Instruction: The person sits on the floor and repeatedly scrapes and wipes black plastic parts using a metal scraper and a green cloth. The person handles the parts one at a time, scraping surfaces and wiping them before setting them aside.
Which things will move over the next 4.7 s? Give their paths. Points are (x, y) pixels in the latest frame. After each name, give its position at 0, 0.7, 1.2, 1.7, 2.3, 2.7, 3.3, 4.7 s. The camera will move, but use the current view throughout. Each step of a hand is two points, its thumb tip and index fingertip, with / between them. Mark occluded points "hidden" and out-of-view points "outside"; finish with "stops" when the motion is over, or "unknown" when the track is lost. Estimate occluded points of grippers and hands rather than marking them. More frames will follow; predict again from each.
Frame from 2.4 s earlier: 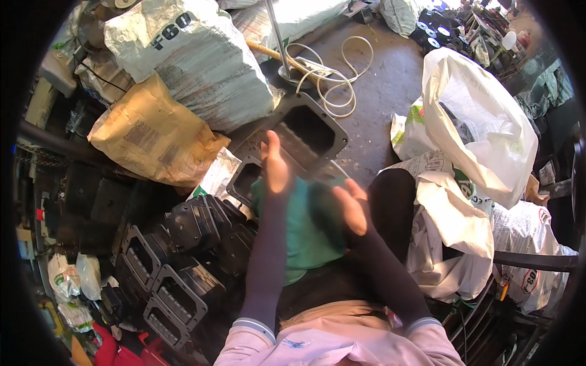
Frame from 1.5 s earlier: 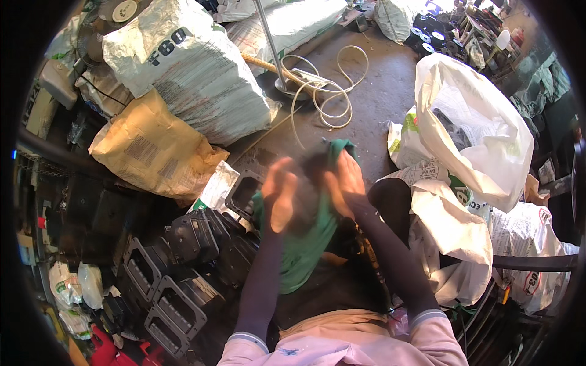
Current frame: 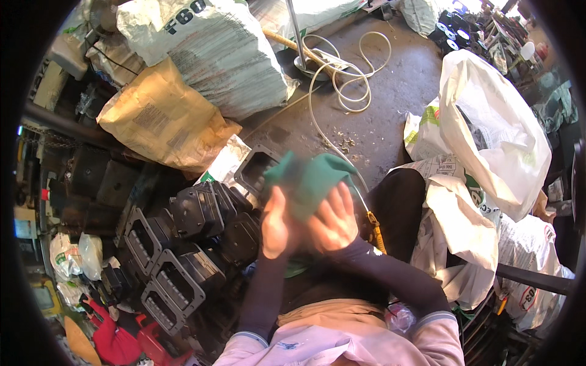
large black plastic housing: (300, 218) (309, 213) (313, 221) (309, 216) (308, 216) (311, 213) (308, 220) (282, 227)
green cloth: (309, 183) (292, 196) (296, 186) (301, 186) (292, 189) (299, 184) (294, 197) (323, 194)
left hand: (276, 190)/(301, 177) (304, 233)/(303, 208) (289, 215)/(308, 202) (280, 210)/(315, 226) (326, 232)/(301, 187) (328, 258)/(292, 177) (330, 260)/(306, 220) (258, 209)/(267, 195)
right hand: (312, 222)/(307, 210) (319, 189)/(317, 171) (315, 197)/(317, 177) (324, 238)/(322, 218) (320, 195)/(314, 182) (321, 231)/(318, 210) (312, 193)/(308, 181) (282, 231)/(278, 198)

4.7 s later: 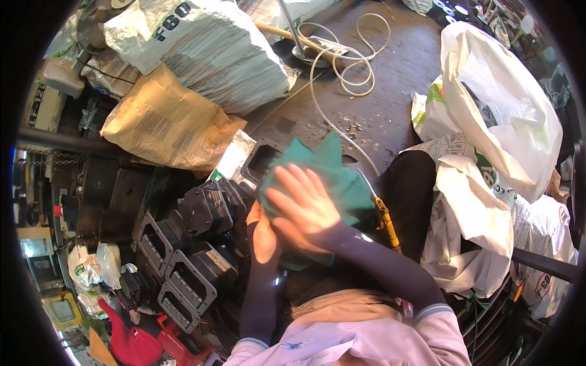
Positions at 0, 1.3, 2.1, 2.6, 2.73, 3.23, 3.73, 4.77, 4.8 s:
large black plastic housing: (288, 220) (293, 206) (254, 160) (281, 122) (289, 128) (285, 121) (291, 108) (301, 112) (302, 112)
green cloth: (325, 183) (325, 214) stops
yellow-handled tool with metal tip and hose: (385, 218) (385, 218) (370, 216) (361, 213) (348, 207) (341, 198) (352, 175) (329, 130) (329, 130)
left hand: (263, 203)/(272, 189) (298, 204)/(259, 180) (217, 170)/(243, 145) (242, 131)/(263, 112) (241, 133)/(260, 114) (238, 137)/(259, 118) (287, 117)/(285, 110) stops
right hand: (287, 224)/(280, 190) (335, 248)/(326, 224) (369, 224)/(376, 219) (367, 221)/(363, 194) (354, 214)/(354, 189) (348, 210)/(349, 184) (357, 186)/(363, 169) (327, 149)/(338, 134) (327, 148)/(338, 133)

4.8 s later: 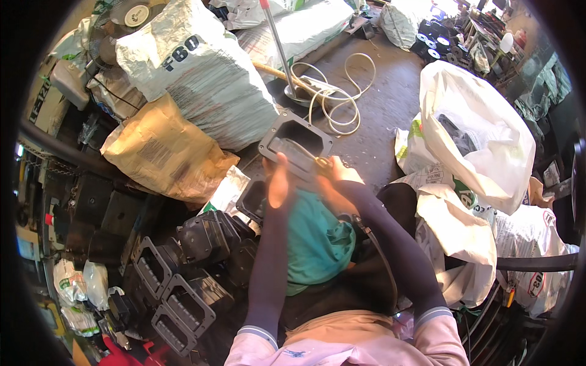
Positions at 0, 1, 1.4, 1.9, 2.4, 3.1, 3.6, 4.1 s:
large black plastic housing: (296, 148) (304, 153) (311, 159) (310, 160) (307, 154) (303, 152) (313, 157) (325, 160)
yellow-handled tool with metal tip and hose: (323, 164) (341, 191) (351, 161) (363, 204) (348, 218) (368, 204) (365, 162) (347, 180)
left hand: (280, 154)/(280, 147) (269, 148)/(288, 143) (276, 147)/(299, 149) (273, 147)/(292, 144) (270, 145)/(291, 141) (273, 147)/(286, 141) (290, 149)/(285, 141) (316, 155)/(299, 136)
right hand: (318, 180)/(328, 167) (337, 203)/(344, 188) (346, 173)/(348, 167) (357, 215)/(360, 205) (346, 232)/(353, 218) (368, 214)/(377, 203) (357, 175)/(368, 164) (347, 192)/(356, 177)

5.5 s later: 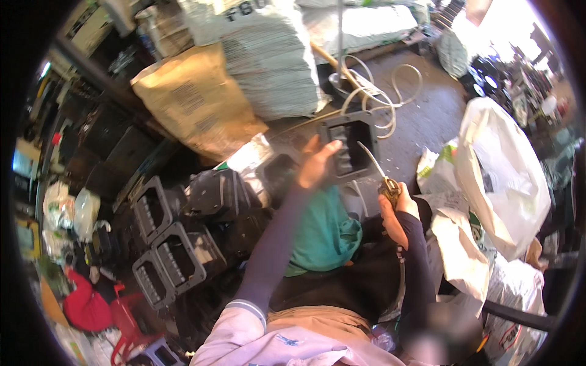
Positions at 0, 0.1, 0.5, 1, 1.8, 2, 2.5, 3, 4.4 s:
large black plastic housing: (348, 149) (346, 149) (326, 206) (180, 336) (183, 313) (179, 313) hidden hidden hidden
yellow-handled tool with metal tip and hose: (389, 188) (381, 198) (395, 222) (379, 214) (380, 217) (377, 223) (355, 243) (355, 243) (364, 237)
left hand: (336, 144)/(338, 137) (335, 142)/(337, 135) (315, 210)/(305, 190) (174, 347)/(164, 321) (199, 317)/(181, 312) (204, 315)/(186, 310) (236, 326)/(226, 322) (361, 205)/(363, 183) (289, 188)/(297, 197)
right hand: (382, 201)/(389, 194) (376, 208)/(381, 200) (392, 214)/(393, 209) (372, 208)/(373, 204) (376, 210)/(378, 203) (374, 215)/(376, 206) (379, 212)/(382, 202) (500, 165)/(502, 162) (341, 232)/(346, 229)

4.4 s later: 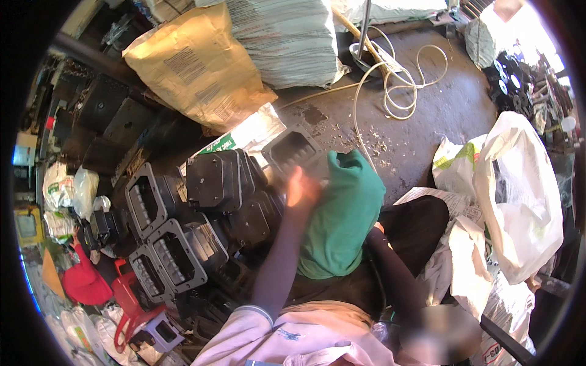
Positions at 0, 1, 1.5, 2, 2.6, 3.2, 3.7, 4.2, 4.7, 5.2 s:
small black plastic housing: (293, 157) (360, 102) (369, 100) (369, 103) (366, 101) (363, 99) (368, 104) stops
yellow-handled tool with metal tip and hose: (375, 229) (393, 163) (393, 127) (410, 131) (414, 160) (404, 149) (430, 150) (397, 138) (398, 145) (405, 168)
left hand: (298, 167)/(306, 176) (355, 98)/(348, 113) (364, 108)/(359, 115) (366, 108)/(359, 116) (358, 102)/(355, 119) (349, 102)/(350, 119) (360, 105)/(354, 121) (363, 109)/(357, 120) (361, 109)/(361, 117) (362, 108)/(350, 118)
right hand: (350, 219)/(355, 217) (384, 176)/(397, 164) (380, 144)/(392, 134) (400, 136)/(408, 131) (403, 171)/(413, 165) (388, 159)/(388, 151) (413, 160)/(424, 156) (387, 148)/(398, 143) (388, 155)/(396, 150) (391, 176)/(398, 165)

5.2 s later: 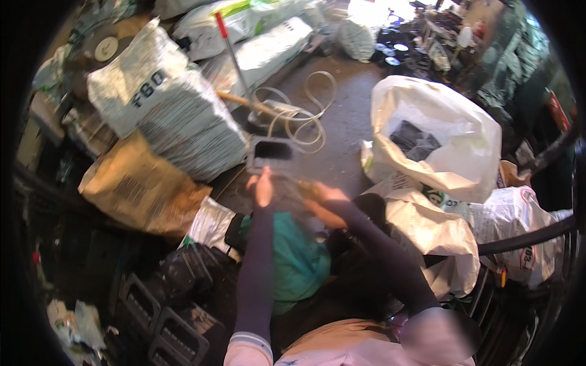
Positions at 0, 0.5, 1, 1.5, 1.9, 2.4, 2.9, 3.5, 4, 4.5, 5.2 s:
small black plastic housing: (273, 159) (300, 159) (313, 201) (309, 184) (261, 157) (266, 159) (269, 159) (265, 158) (274, 153) (270, 161) (260, 167)
yellow-handled tool with metal tip and hose: (309, 190) (352, 154) (345, 164) (343, 157) (317, 208) (314, 198) (328, 179) (308, 176) (323, 167) (340, 180) (318, 202)
left hand: (266, 166)/(265, 178) (286, 171)/(280, 170) (284, 216)/(285, 203) (281, 176)/(297, 179) (250, 160)/(258, 159) (254, 164)/(260, 162) (272, 162)/(263, 160) (278, 167)/(258, 162) (283, 169)/(266, 156) (246, 166)/(261, 158) (246, 166)/(252, 160)
right hand: (307, 203)/(312, 191) (341, 161)/(350, 160) (337, 178)/(333, 167) (337, 171)/(333, 158) (320, 225)/(320, 203) (320, 205)/(326, 192) (316, 201)/(321, 188) (303, 198)/(306, 185) (320, 181)/(322, 164) (335, 194)/(336, 179) (312, 225)/(317, 212)

